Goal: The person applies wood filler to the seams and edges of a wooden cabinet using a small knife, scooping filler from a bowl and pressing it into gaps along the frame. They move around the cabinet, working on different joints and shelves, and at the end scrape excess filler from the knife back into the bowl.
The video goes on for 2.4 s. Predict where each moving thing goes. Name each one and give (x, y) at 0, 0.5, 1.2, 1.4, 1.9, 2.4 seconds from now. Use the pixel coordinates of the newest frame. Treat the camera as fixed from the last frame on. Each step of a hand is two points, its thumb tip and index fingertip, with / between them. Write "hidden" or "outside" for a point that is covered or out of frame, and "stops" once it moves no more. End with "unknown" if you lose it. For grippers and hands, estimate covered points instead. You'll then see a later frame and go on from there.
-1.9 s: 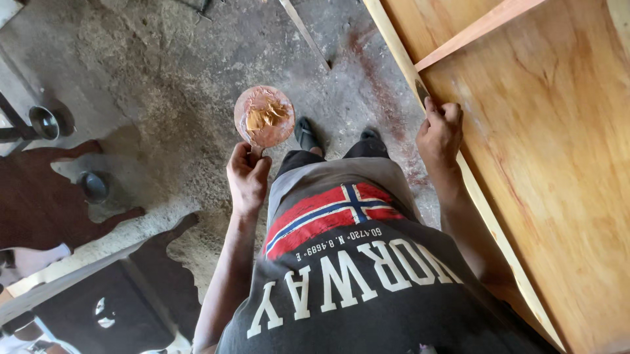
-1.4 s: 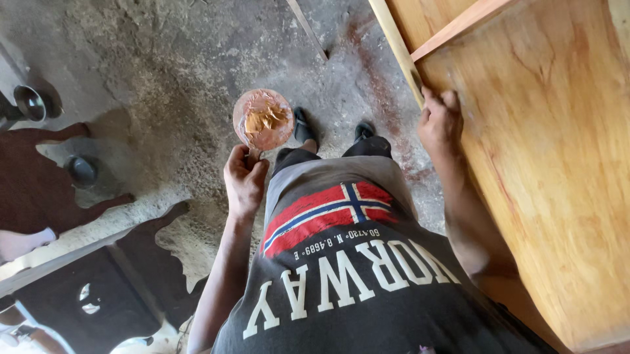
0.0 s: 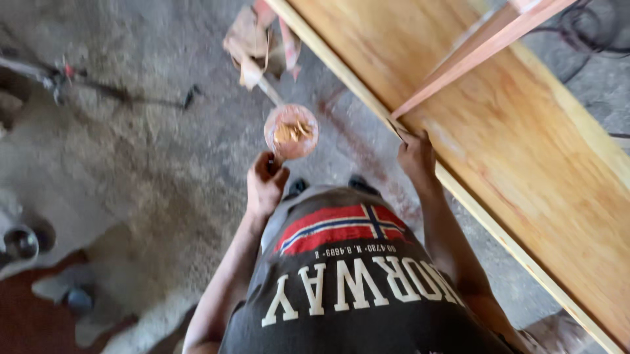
round handled dish of wood filler: (291, 132) (316, 106) (335, 107) (332, 102) (272, 90) outside
small knife: (398, 132) (412, 132) (419, 152) (420, 146) (366, 113) outside
left hand: (284, 171)/(280, 166) (301, 143)/(298, 141) (314, 140)/(316, 132) (310, 136)/(310, 128) (259, 130)/(251, 127) (216, 42)/(206, 26)
right hand: (406, 144)/(400, 128) (419, 151)/(419, 138) (422, 173)/(426, 157) (422, 165)/(426, 148) (370, 125)/(371, 107) outside

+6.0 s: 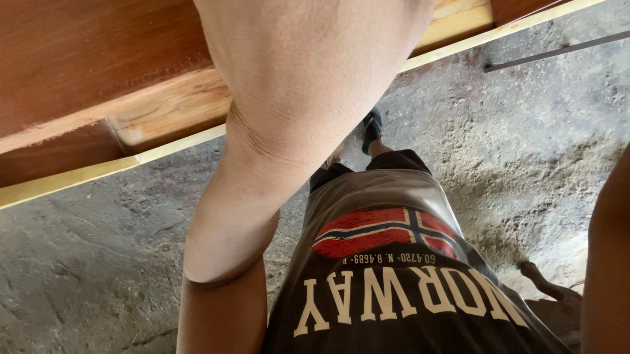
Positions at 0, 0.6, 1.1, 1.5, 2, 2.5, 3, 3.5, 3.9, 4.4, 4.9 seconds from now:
round handled dish of wood filler: hidden outside outside outside outside outside outside (291, 239) (229, 295) (183, 312) (96, 263)
small knife: hidden hidden outside outside outside outside outside outside (320, 56) (267, 157) (122, 67)

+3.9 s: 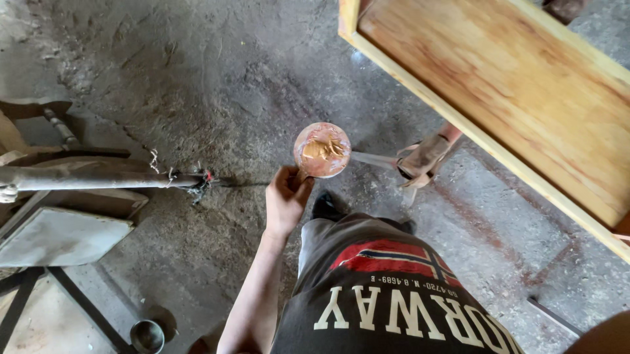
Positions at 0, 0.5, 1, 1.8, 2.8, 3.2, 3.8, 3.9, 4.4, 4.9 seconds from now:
round handled dish of wood filler: (322, 150) (288, 125) (322, 46) (365, 22) (327, 31) (304, 35) (265, 41) (255, 38) (226, 15) outside
small knife: (572, 105) (449, 122) (416, 21) hidden (380, 37) (376, 51) (388, 85) (372, 86) (329, 87) outside
left hand: (309, 179)/(302, 177) (274, 152)/(268, 152) (299, 69)/(292, 63) (338, 39)/(335, 32) (304, 48)/(297, 42) (283, 52)/(276, 48) (243, 58)/(237, 56) (234, 55)/(228, 53) (202, 29)/(198, 28) outside
right hand: (577, 174)/(583, 161) (452, 134)/(455, 126) (412, 35)/(418, 22) outside (383, 34)/(379, 31) (386, 53)/(384, 45) (392, 94)/(391, 87) (376, 94)/(376, 88) (331, 93)/(332, 86) outside

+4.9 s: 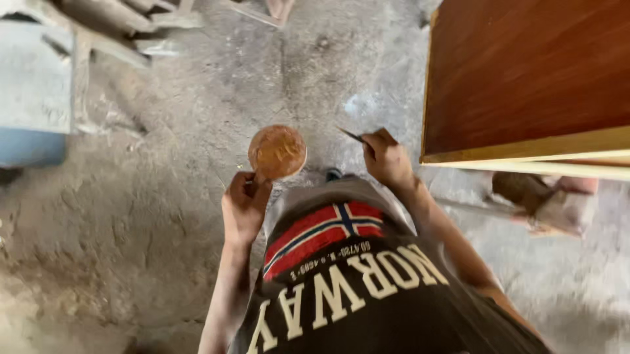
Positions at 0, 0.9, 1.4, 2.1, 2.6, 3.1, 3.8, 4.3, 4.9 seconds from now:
round handled dish of wood filler: (277, 151) outside outside outside (342, 14) (325, 50) (350, 64) (357, 60) (354, 55)
small knife: (353, 136) (358, 62) (381, 14) (330, 46) (331, 54) (311, 72) (360, 99) (423, 74) (429, 79)
left hand: (266, 180)/(259, 182) outside outside outside outside (294, 35)/(301, 29) (323, 62)/(326, 55) (333, 58)/(335, 54) (330, 53)/(331, 49)
right hand: (367, 143)/(364, 137) (355, 75)/(359, 68) (379, 30)/(381, 25) (318, 54)/(328, 51) (317, 68)/(328, 59) (303, 96)/(311, 81) (355, 113)/(355, 107) (419, 89)/(430, 70) (426, 92)/(436, 81)

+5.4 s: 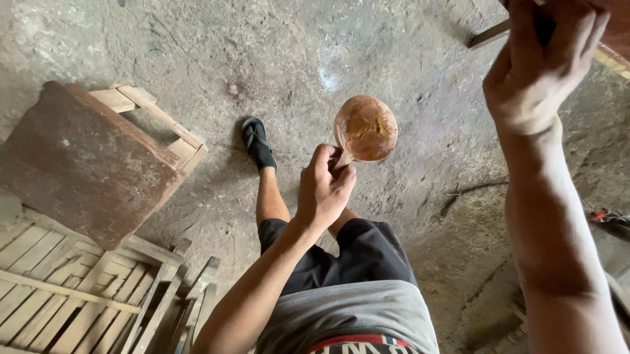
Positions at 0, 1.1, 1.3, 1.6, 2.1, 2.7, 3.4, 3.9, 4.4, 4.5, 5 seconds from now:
round handled dish of wood filler: (365, 128) (372, 138) (368, 137) (357, 131) (338, 124) (320, 118) outside outside outside outside outside
small knife: (542, 25) (534, 17) (550, 23) (540, 18) (518, 30) (432, 57) outside outside (408, 27) (426, 44) outside
left hand: (351, 166)/(340, 156) (356, 172)/(345, 162) (353, 172)/(342, 164) (344, 168)/(333, 160) (324, 161)/(314, 155) (303, 155)/(293, 148) (92, 10)/outside outside outside unknown
right hand: (533, 23)/outside (545, 17)/outside (571, 16)/outside (564, 41)/(549, 17) (533, 47)/(524, 27) (445, 72)/(433, 56) (356, 12)/outside outside (370, 47)/(406, 30) (387, 68)/(421, 50) outside

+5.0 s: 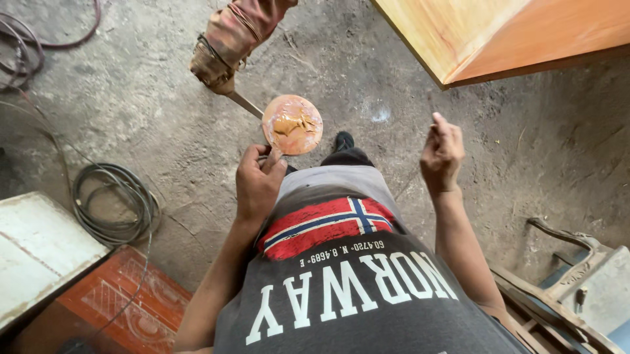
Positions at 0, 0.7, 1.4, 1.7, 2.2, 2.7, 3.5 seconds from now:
round handled dish of wood filler: (292, 125) (270, 118) (269, 59) (269, 48) (140, 38) outside outside
small knife: (434, 112) (370, 109) (365, 34) (364, 40) (184, 11) outside outside
left hand: (283, 160)/(273, 152) (257, 154)/(251, 144) (256, 97)/(249, 90) (247, 82)/(242, 73) (123, 72)/(121, 65) (12, 32)/(11, 30) outside
right hand: (436, 130)/(437, 114) (382, 133)/(379, 115) (379, 69)/(379, 43) (369, 72)/(372, 47) (211, 52)/(193, 20) outside outside

